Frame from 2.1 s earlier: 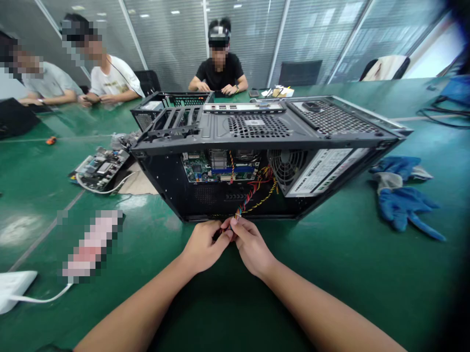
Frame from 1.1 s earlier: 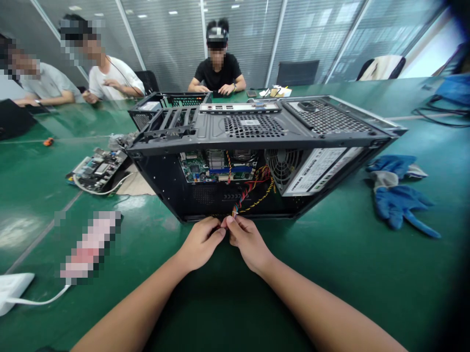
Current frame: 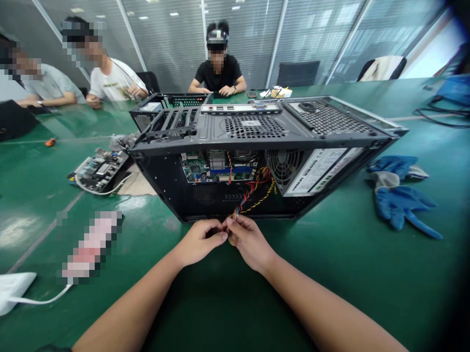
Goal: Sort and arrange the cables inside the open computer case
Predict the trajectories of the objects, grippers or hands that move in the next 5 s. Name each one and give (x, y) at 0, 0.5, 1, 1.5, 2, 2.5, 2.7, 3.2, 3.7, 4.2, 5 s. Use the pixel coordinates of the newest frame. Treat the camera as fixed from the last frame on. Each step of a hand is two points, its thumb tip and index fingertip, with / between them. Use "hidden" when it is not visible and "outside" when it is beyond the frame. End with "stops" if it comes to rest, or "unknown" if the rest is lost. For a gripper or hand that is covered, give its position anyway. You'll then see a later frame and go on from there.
left hand: (227, 234)/(224, 240) (227, 236)/(219, 236) (224, 236)/(224, 232) (225, 236)/(224, 231) (230, 237)/(222, 233) (226, 235)/(224, 230) (227, 235)/(223, 230) (223, 233)/(219, 230) (215, 221)/(223, 227) (222, 223)/(228, 235) (229, 226)/(224, 241)

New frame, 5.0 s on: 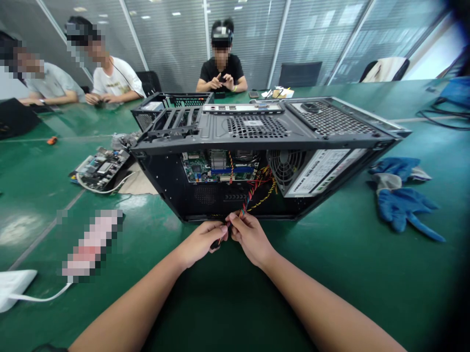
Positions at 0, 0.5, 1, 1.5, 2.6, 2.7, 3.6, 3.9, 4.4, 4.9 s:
left hand: (230, 227)/(225, 241) (228, 233)/(223, 244) (227, 232)/(221, 240) (227, 233)/(224, 239) (224, 228)/(218, 234) (226, 231)/(220, 236) (225, 228)/(221, 235) (222, 224)/(221, 237) (223, 220)/(221, 234) (225, 225)/(220, 237)
right hand: (231, 213)/(229, 222) (230, 214)/(233, 224) (230, 212)/(236, 230) (228, 213)/(235, 230) (231, 211)/(241, 225) (230, 212)/(239, 227) (233, 210)/(232, 218) (233, 213)/(231, 218) stops

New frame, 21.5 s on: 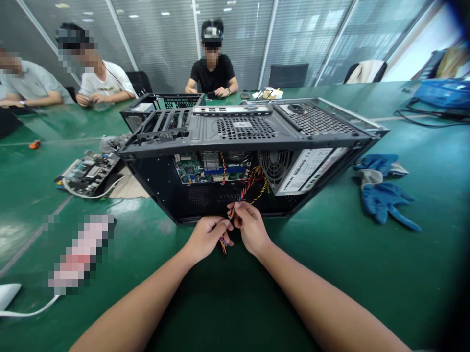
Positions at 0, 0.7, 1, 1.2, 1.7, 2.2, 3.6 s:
right hand: (234, 203)/(230, 209) (233, 203)/(228, 209) (233, 203)/(230, 209) (232, 205)/(232, 212) (231, 204)/(233, 214) (231, 205)/(234, 215) (231, 205)/(238, 216)

